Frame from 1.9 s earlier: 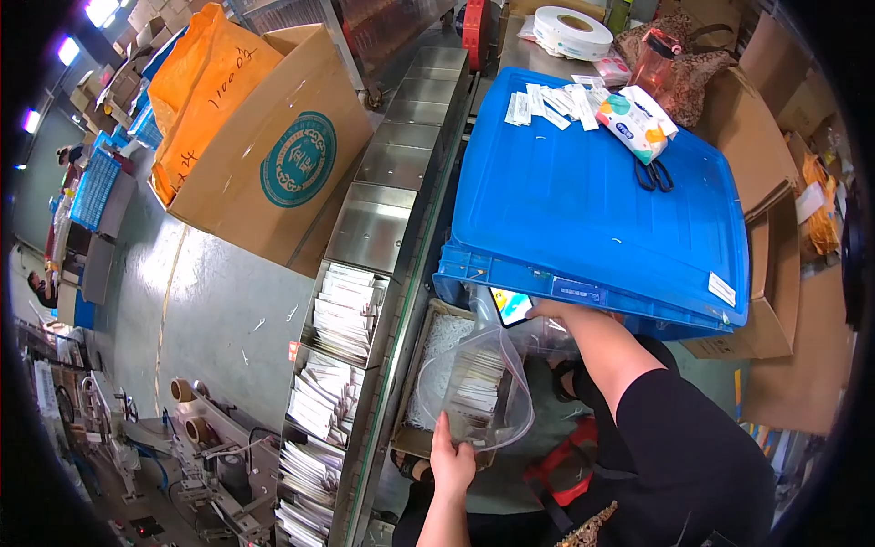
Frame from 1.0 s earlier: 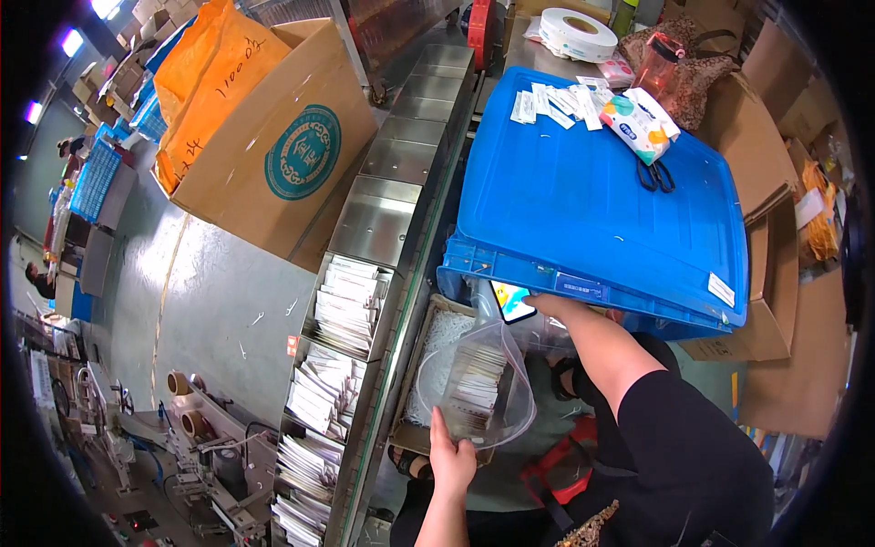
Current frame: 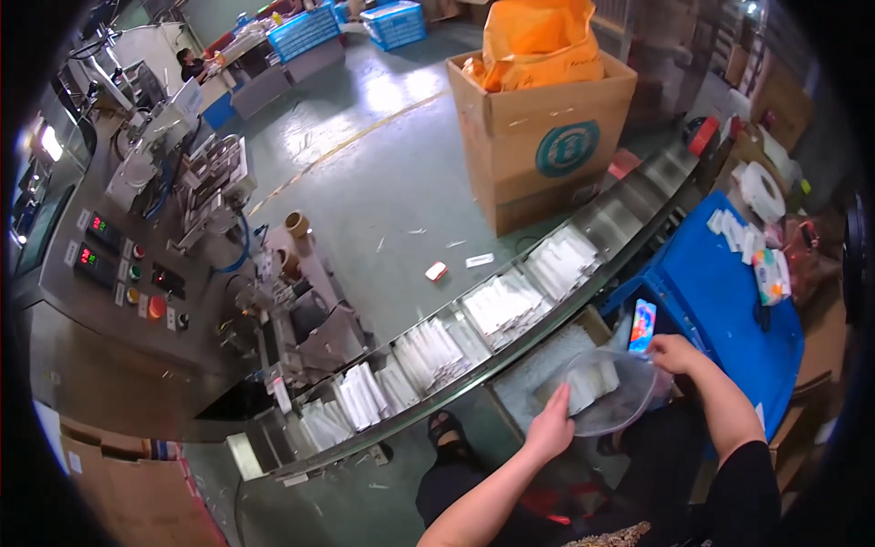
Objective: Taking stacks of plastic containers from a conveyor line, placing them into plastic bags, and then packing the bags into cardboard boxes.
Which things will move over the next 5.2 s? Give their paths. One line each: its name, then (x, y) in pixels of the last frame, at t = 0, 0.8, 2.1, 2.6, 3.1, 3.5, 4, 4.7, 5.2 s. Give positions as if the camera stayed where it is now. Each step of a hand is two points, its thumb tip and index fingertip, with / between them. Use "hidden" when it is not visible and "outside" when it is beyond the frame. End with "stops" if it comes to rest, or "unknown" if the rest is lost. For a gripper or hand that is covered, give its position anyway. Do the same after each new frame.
clear plastic bag: (599, 391) (586, 396) (592, 386) (593, 383) (601, 388) (600, 385) (590, 393) (576, 405) (594, 376)
stack of white packets: (562, 261) (554, 270) (592, 254) (575, 385) (583, 392) (599, 373) hidden hidden hidden
left hand: (568, 420)/(565, 383) (555, 435)/(550, 401) (559, 413)/(551, 380) (567, 420)/(551, 382) (570, 433)/(560, 394) (566, 426)/(559, 387) (579, 414)/(573, 375) (577, 415)/(567, 381) (416, 450)/(465, 476)
right hand: (656, 356)/(651, 350) (538, 275)/(564, 245) (599, 262)/(600, 242) (584, 397)/(603, 364) (570, 388)/(594, 363) (540, 475)/(538, 441) (647, 298)/(584, 274) (629, 288)/(574, 282) (657, 301)/(604, 293)

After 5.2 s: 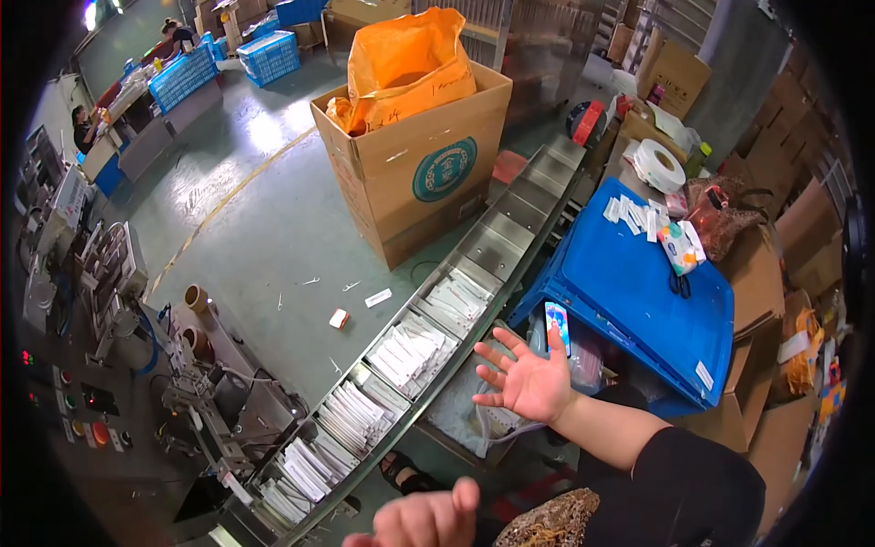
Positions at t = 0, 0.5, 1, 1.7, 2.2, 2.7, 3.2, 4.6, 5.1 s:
clear plastic bag: (503, 417) (503, 417) (503, 417) (509, 409) (506, 412) (499, 403) (510, 391) (494, 419) (484, 422)
stack of white packets: (414, 347) (414, 347) (414, 347) (409, 350) (398, 352) (402, 355) (463, 334) hidden hidden
left hand: (367, 535)/(417, 545) outside (496, 485)/(504, 470) (513, 423)/(502, 396) (512, 425)/(496, 400) (506, 413)/(490, 392) (498, 417)/(472, 392) (513, 426)/(490, 398) (511, 426)/(491, 397)
right hand: (562, 323)/(504, 329) (568, 329)/(515, 334) (553, 321)/(518, 323) (394, 356)/(422, 310) (390, 370)/(407, 319) (405, 372)/(407, 330) (467, 345)/(460, 318) (397, 346)/(421, 311) (397, 369)/(405, 329)

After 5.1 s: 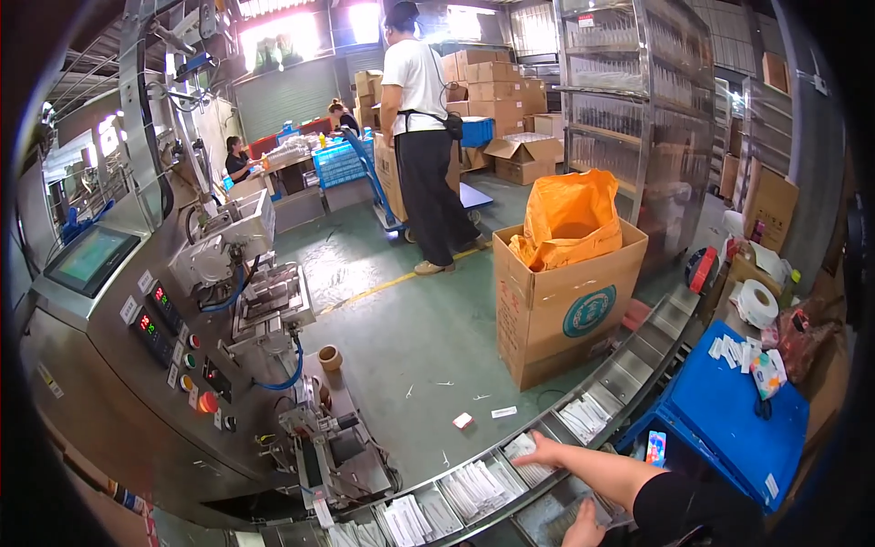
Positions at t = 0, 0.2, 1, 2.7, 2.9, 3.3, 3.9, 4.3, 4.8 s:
clear plastic bag: (580, 517) (577, 518) (576, 520) (602, 506) (614, 483) (620, 479) (605, 501) (600, 505) (620, 483)
stack of white packets: (524, 453) (523, 454) (525, 453) (619, 483) hidden hidden hidden hidden hidden
left hand: (602, 522)/(591, 497) (602, 523)/(592, 498) (609, 518)/(596, 495) (602, 538)/(590, 508) (607, 532)/(598, 507) (611, 525)/(601, 507) (607, 526)/(588, 498) (608, 526)/(591, 498) (622, 524)/(614, 508)
right hand: (517, 464)/(531, 435) (515, 463)/(529, 435) (519, 464)/(528, 436) (564, 478)/(565, 467) (517, 463)/(528, 454) (501, 470)/(511, 466) (590, 519)/(589, 510) (595, 509)/(598, 503) (471, 472)/(501, 461)

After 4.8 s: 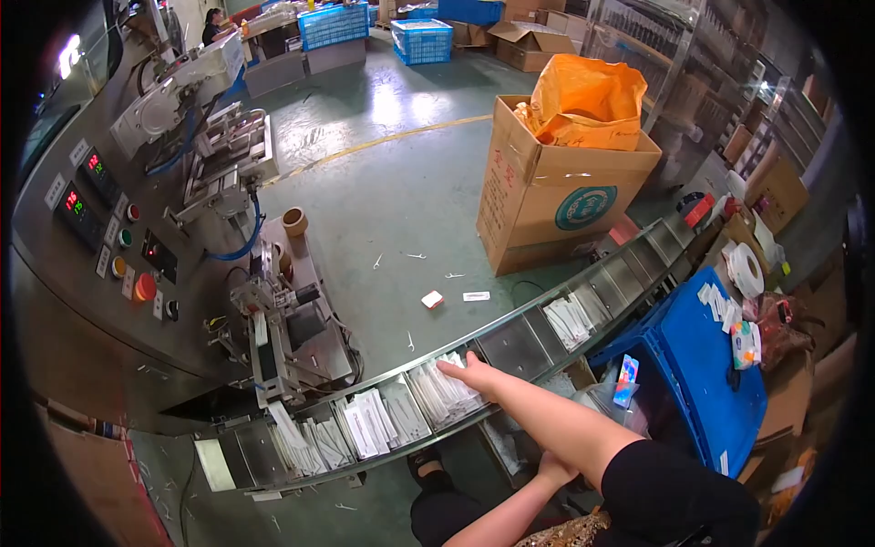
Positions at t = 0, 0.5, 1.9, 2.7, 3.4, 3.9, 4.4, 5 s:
clear plastic bag: (591, 405) (588, 407) (586, 415) (580, 416) (584, 407) (583, 409) (585, 409) (573, 419)
stack of white packets: (444, 387) (432, 384) (588, 407) (590, 407) (588, 402) (587, 405) (588, 404) hidden
stack of white packets: hidden hidden (436, 396) (436, 396) (440, 395) (429, 395) (427, 392) (602, 389)
left hand: (588, 452)/(581, 431) (588, 446)/(578, 423) (571, 458)/(558, 420) (579, 464)/(579, 438) (590, 457)/(580, 432) (588, 458)/(577, 434) (575, 457)/(573, 424) (573, 448)/(555, 412)
right hand: (439, 366)/(470, 354) (418, 400)/(460, 354) (572, 430)/(592, 385) (491, 406)/(490, 377) (436, 380)/(455, 369) (415, 392)/(433, 378) (416, 407)/(429, 373) (603, 411)/(606, 368)

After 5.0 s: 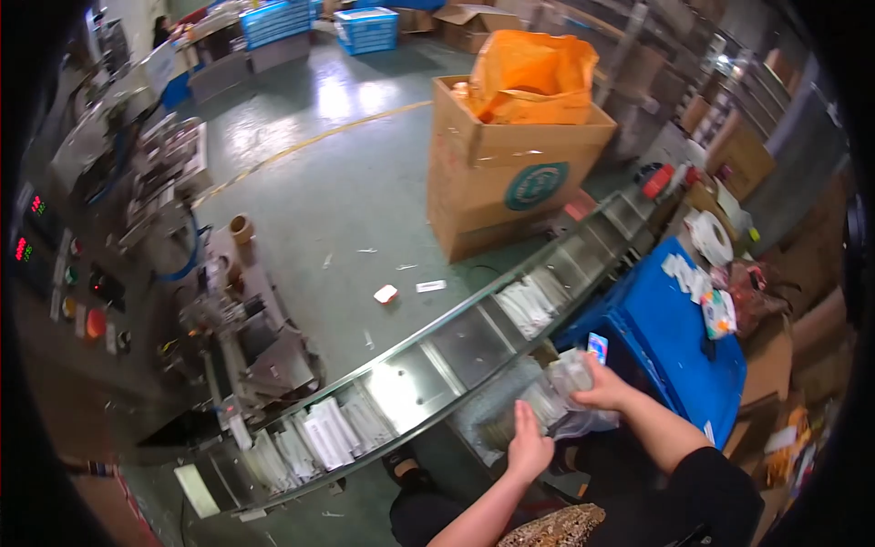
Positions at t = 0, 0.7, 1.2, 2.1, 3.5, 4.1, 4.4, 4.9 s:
clear plastic bag: (544, 408) (556, 404) (559, 407) (524, 421) (525, 424) (552, 409) (543, 415) (549, 406)
stack of white packets: (571, 375) (558, 387) (552, 393) (540, 404) (543, 403) (565, 395) (557, 403) (557, 393)
left hand: (548, 437)/(525, 402) (554, 454)/(539, 414) (548, 449)/(532, 411) (518, 359)/(522, 375) (516, 379)/(519, 400) (530, 441)/(521, 435) (519, 454)/(511, 420) (535, 451)/(526, 411)
right hand: (574, 397)/(574, 352) (546, 400)/(565, 361) unknown

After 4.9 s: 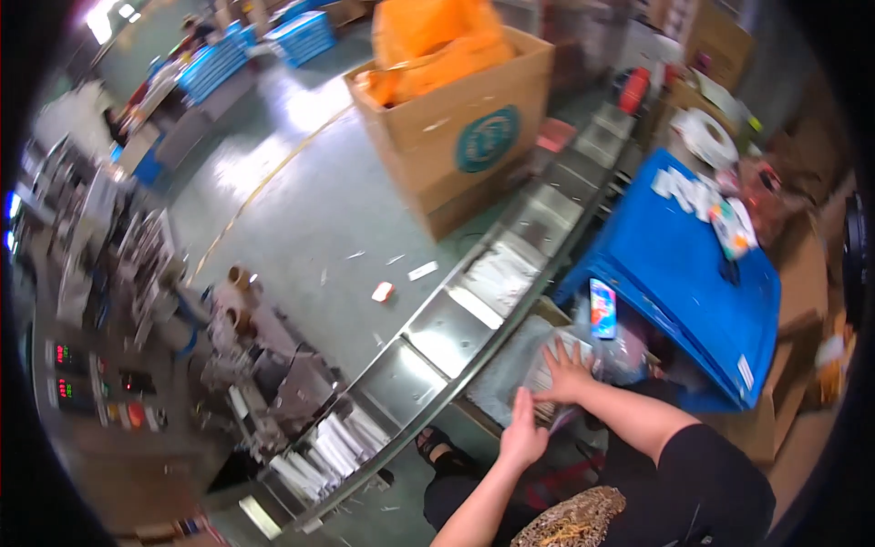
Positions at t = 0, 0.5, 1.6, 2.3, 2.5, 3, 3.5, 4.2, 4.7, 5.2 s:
stack of white packets: (342, 443) (342, 443) (351, 431) (348, 434) (362, 421) (556, 368) (554, 361) (573, 351) (553, 366) (546, 377)
left hand: (542, 427)/(525, 388) (558, 413)/(543, 375) unknown
right hand: (533, 400)/(548, 347) (551, 385)/(551, 345) (340, 444)/(368, 395) (349, 433)/(348, 400) (368, 419)/(362, 391) (568, 375)/(556, 333) (540, 380)/(563, 326) (550, 393)/(553, 360) (376, 440)/(369, 424) (347, 441)/(358, 422)

